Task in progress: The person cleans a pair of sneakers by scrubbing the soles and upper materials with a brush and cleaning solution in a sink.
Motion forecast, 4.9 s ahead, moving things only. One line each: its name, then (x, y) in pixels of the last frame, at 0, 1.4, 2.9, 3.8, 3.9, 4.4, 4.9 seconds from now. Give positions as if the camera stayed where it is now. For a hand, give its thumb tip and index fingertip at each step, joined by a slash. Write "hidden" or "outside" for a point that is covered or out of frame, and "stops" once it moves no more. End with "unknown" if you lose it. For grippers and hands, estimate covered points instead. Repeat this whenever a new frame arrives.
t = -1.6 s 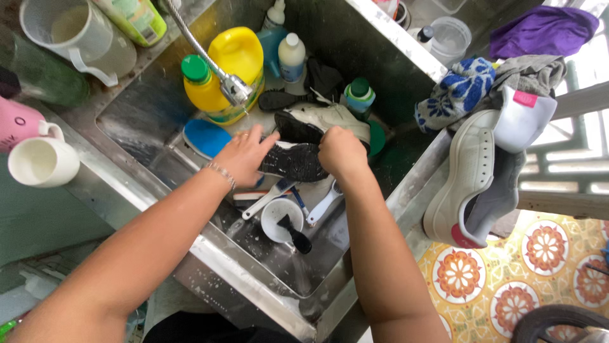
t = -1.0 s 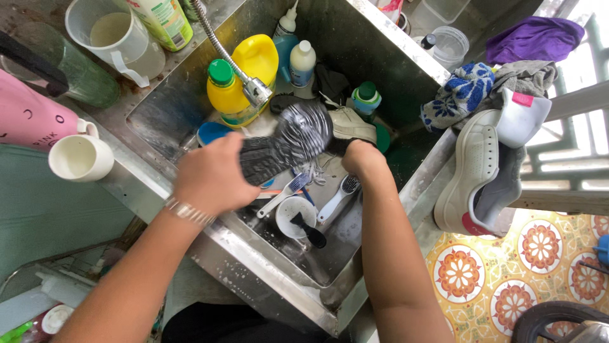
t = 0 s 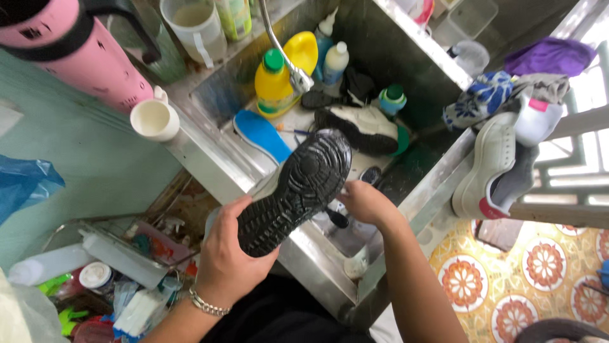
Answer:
white sneaker with black sole: (290, 193) (329, 229) (356, 237) (354, 231) (353, 235) (356, 232) (359, 232)
white scrub brush with blue bristles: hidden (395, 251) (366, 274) (358, 282) (380, 259) (358, 283) (338, 273)
left hand: (277, 239)/(249, 195) (327, 270)/(312, 213) (346, 273)/(348, 231) (345, 278)/(341, 227) (343, 276)/(341, 223) (347, 279)/(339, 227) (345, 277)/(336, 230)
right hand: (338, 198)/(340, 193) (393, 269)/(404, 233) (361, 295)/(361, 263) (353, 300)/(354, 267) (371, 272)/(376, 244) (355, 300)/(353, 274) (346, 297)/(340, 266)

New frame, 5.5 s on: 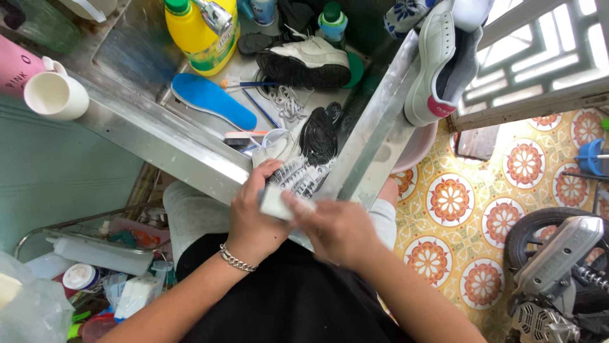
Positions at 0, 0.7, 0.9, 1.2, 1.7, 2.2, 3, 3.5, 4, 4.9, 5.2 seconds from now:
white scrub brush with blue bristles: (282, 204) (301, 192) (286, 208) (286, 213) (320, 179) (324, 187) (298, 202) (314, 216) (309, 208) (292, 215) (291, 219)
right hand: (307, 227)/(292, 200) (317, 207)/(300, 193) (314, 231)/(296, 204) (309, 242)/(297, 214) (334, 201)/(325, 185) (332, 207)/(323, 177) (308, 228)/(301, 196) (317, 237)/(311, 203) (316, 232)/(310, 201) (302, 241)/(293, 207) (299, 246)/(292, 212)

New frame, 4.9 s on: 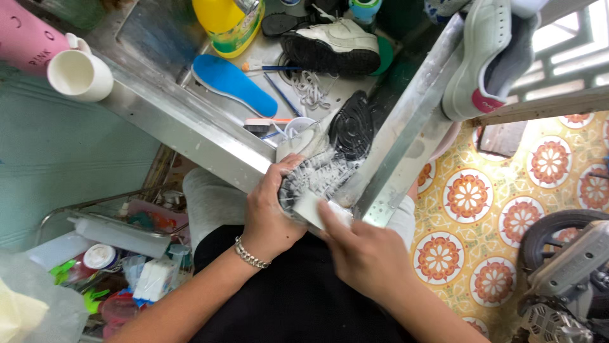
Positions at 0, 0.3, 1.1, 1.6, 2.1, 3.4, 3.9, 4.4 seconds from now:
white sneaker with black sole: (325, 155) (326, 154) (319, 155) (302, 111) (259, 128) (327, 129) (340, 129) (347, 99)
white scrub brush with blue bristles: (316, 211) (316, 215) (394, 150) (342, 140) (306, 132) (352, 108) (343, 110) (337, 122)
left hand: (325, 206)/(296, 166) (321, 204)/(296, 161) (310, 220)/(273, 177) (290, 142)/(256, 5) (262, 88)/(250, 43) (312, 43)/(342, 56) (327, 31)/(350, 51) (324, 45)/(352, 69)
right hand: (325, 237)/(318, 202) (322, 242)/(317, 207) (380, 170)/(374, 163) (311, 160)/(322, 73) (315, 141)/(321, 141) (349, 139)/(364, 97) (341, 150)/(349, 115) (346, 172)/(361, 121)

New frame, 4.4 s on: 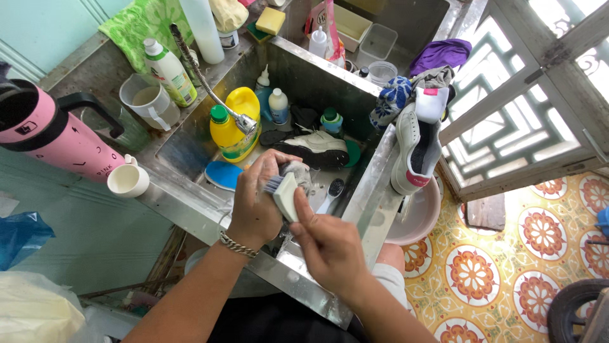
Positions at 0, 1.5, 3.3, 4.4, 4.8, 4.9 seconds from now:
white sneaker with black sole: (290, 183) (281, 204) hidden (230, 262) (241, 255) (241, 264)
white scrub brush with blue bristles: (286, 197) (304, 186) hidden (272, 214) (230, 272) (240, 258)
left hand: (270, 156)/(295, 166) (281, 176)/(274, 171) (359, 223)/(350, 197) (222, 287)/(202, 250) (231, 291)/(208, 251) (232, 296)/(209, 253)
right hand: (298, 231)/(299, 195) (305, 207)/(304, 212) (332, 223)/(336, 195) (273, 246)/(268, 212) (263, 284)/(249, 245) (260, 286)/(246, 246)

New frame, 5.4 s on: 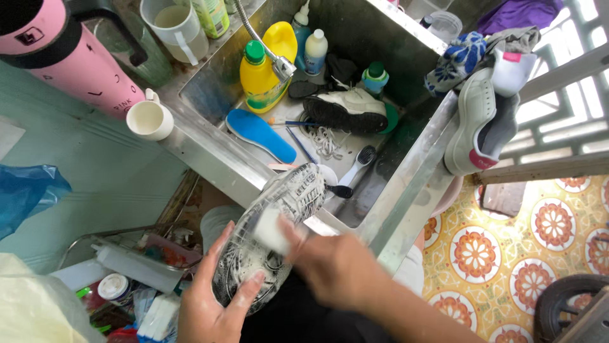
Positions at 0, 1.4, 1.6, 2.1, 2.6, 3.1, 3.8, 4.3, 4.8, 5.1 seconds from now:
white sneaker with black sole: (269, 236) (256, 231) (259, 230) (255, 232) (257, 231) (269, 230) (284, 203) (288, 203) (292, 203) (293, 201)
white scrub brush with blue bristles: (274, 232) (322, 181) (303, 209) (316, 194) (315, 169) (287, 219) (318, 206) (343, 173) (320, 204) (324, 207)
left hand: (257, 271)/(232, 218) (244, 269)/(219, 226) (242, 268)/(217, 226) (244, 269)/(221, 224) (242, 272)/(220, 226) (255, 277)/(235, 224) (273, 261)/(269, 235) (276, 259)/(274, 237) stops
right hand: (309, 243)/(295, 205) (331, 213)/(322, 186) (329, 228)/(317, 198) (330, 217)/(321, 201) (320, 204)/(313, 180) (318, 231)/(310, 206) (344, 223)/(326, 193) (351, 208)/(333, 179) (352, 216)/(331, 191) (357, 220)/(337, 193)

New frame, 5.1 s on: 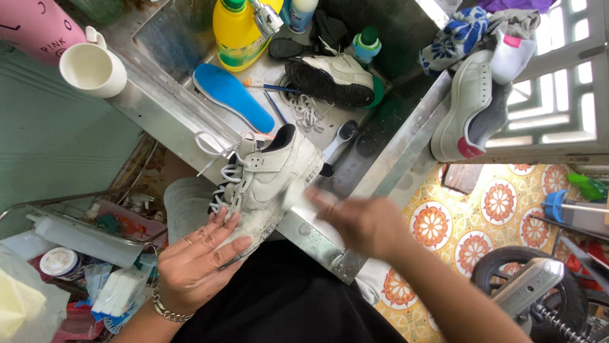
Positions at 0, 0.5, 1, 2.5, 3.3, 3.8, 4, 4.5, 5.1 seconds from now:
white sneaker with black sole: (266, 189) (266, 188) (267, 191) (258, 189) (264, 190) (233, 165) (240, 163) (214, 173) (282, 176)
white scrub brush with blue bristles: (300, 196) (296, 194) (331, 175) (309, 178) (283, 207) (292, 145) (302, 147) (337, 157) (349, 213)
left hand: (244, 255)/(246, 232) (245, 251)/(246, 229) (245, 252)/(245, 230) (232, 251)/(233, 228) (227, 250)/(228, 226) (158, 211)/(176, 189) (184, 214)/(212, 182) (283, 170)/(282, 139) (342, 208)/(371, 154)
right hand: (334, 212)/(316, 182) (332, 207)/(312, 188) (339, 197)/(317, 185) (328, 199)/(309, 183) (313, 209)/(295, 189) (301, 166)/(298, 162) (286, 163)/(286, 161) (341, 183)/(342, 153) (365, 226)/(364, 198)

